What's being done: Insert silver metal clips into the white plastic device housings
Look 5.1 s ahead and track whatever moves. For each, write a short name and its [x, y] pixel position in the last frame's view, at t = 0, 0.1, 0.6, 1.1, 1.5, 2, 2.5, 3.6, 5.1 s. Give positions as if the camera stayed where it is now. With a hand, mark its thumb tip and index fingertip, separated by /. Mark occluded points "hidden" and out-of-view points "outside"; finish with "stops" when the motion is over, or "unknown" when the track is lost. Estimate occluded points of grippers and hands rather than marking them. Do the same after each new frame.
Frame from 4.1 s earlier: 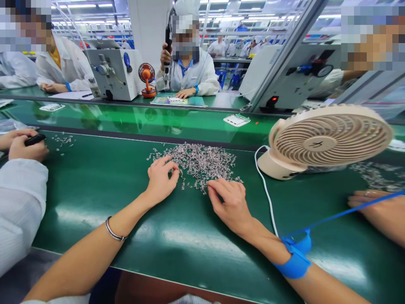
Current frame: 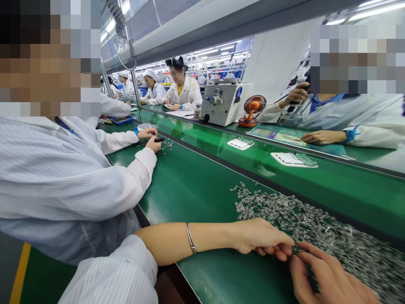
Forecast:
white plastic device housing: hidden hidden hidden hidden hidden outside outside [331, 297] outside
left hand: [292, 243]/[289, 250] [285, 219]/[284, 232] [252, 170]/[252, 171] [265, 184]/[259, 172] [270, 188]/[259, 172] outside [317, 286]/[326, 288] [304, 271]/[271, 232] [330, 286]/[306, 267]
right hand: [299, 255]/[298, 258] [300, 254]/[299, 259] [309, 253]/[296, 242] unknown

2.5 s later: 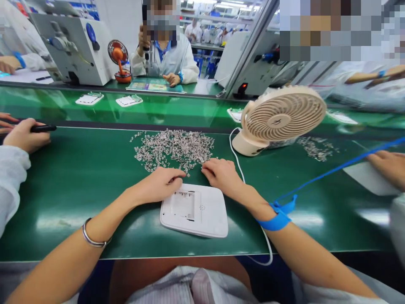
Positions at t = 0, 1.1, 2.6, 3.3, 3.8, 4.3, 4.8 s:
white plastic device housing: [194, 211] [184, 184] [187, 189] [186, 188] [187, 189] [85, 171] [57, 172]
white plastic device housing: [372, 177] [372, 177] [372, 177] [372, 177] [372, 177] [372, 177] [251, 187]
small silver metal clip: hidden [206, 170] [194, 179] [193, 181] hidden hidden hidden
left hand: [183, 182]/[188, 178] [177, 178]/[158, 169] [187, 176]/[180, 174] [187, 177]/[178, 177] [185, 178]/[182, 174] [117, 159]/[116, 169] [155, 160]/[154, 153]
right hand: [204, 169]/[203, 173] [210, 171]/[211, 175] [204, 182]/[193, 183] [204, 185]/[193, 184] [209, 179]/[198, 175] [254, 180]/[279, 163] [247, 198]/[256, 175]

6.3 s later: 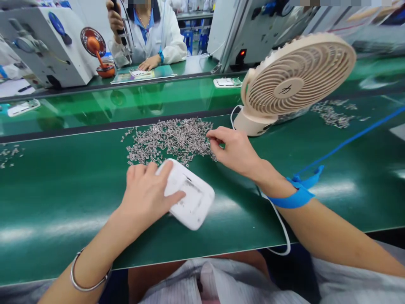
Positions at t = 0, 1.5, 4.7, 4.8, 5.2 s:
white plastic device housing: [185, 194] [174, 193] hidden hidden hidden
white plastic device housing: hidden hidden [294, 168] [296, 166] [216, 194]
small silver metal clip: [208, 137] [183, 177] hidden hidden hidden
left hand: [179, 190]/[170, 169] [175, 174]/[172, 174] unknown
right hand: [213, 139]/[204, 142] [187, 175]/[186, 181] [294, 179]/[297, 166] [295, 174]/[300, 164] [221, 215]/[216, 208]

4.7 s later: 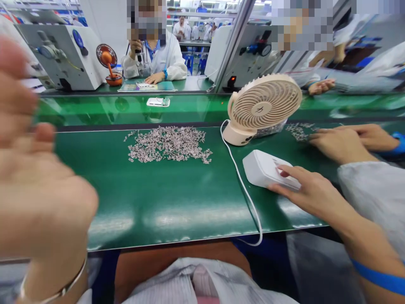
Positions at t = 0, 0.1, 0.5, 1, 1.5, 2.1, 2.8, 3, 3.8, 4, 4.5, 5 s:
white plastic device housing: [269, 171] [269, 169] [203, 183] [179, 195] [170, 195] [167, 206] [179, 181] [179, 179] [172, 188] stops
small silver metal clip: hidden hidden hidden hidden [192, 155] [189, 158] [196, 154] [199, 150] [178, 174] stops
right hand: [269, 181]/[272, 170] [269, 176]/[273, 168] [207, 201]/[204, 194] [188, 158]/[186, 160] [194, 156]/[191, 160] [192, 160]/[187, 160] [199, 153]/[196, 149] [202, 151]/[200, 153] [182, 173]/[181, 179] [183, 171]/[179, 177] [182, 171]/[180, 178] [187, 178]/[179, 177]

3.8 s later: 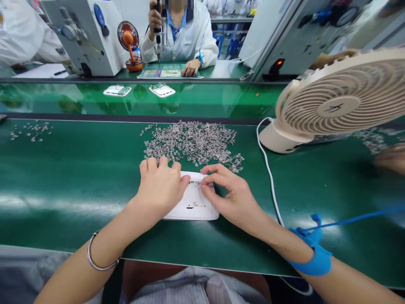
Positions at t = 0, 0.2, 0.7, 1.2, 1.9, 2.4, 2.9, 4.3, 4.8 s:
white plastic device housing: [190, 197] [190, 197] [188, 198] [189, 196] [118, 182] [24, 152] [24, 152] [24, 152] hidden
left hand: [184, 174]/[176, 172] [185, 175]/[184, 173] [194, 178]/[189, 179] [196, 178]/[191, 177] [113, 178]/[93, 152] [147, 158]/[146, 157] [146, 152]/[148, 150] [201, 185]/[192, 179] [201, 185]/[193, 178]
right hand: [205, 183]/[203, 191] [206, 181]/[201, 187] [205, 180]/[202, 187] [211, 190]/[201, 186] [210, 186]/[205, 182] [208, 189]/[202, 188] [208, 194]/[202, 192] unknown

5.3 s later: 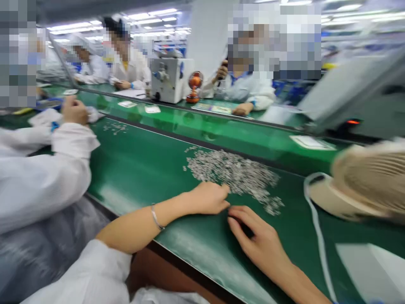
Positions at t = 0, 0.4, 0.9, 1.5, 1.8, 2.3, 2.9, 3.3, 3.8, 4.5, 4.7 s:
white plastic device housing: [373, 272] [373, 272] [304, 254] [253, 242] [251, 226] [270, 229] [241, 220] stops
small silver metal clip: hidden hidden hidden hidden hidden [294, 206] [258, 216] [253, 212] stops
left hand: [236, 209]/[232, 201] [235, 205]/[230, 200] [238, 205]/[232, 201] [245, 219]/[254, 205] [227, 199]/[240, 193] [256, 220]/[253, 207] [238, 201]/[227, 198] [244, 213]/[243, 211] [245, 212]/[243, 211] [243, 207]/[242, 207] [248, 209]/[240, 207]
right hand: [243, 227]/[238, 225] [279, 221]/[279, 211] unknown

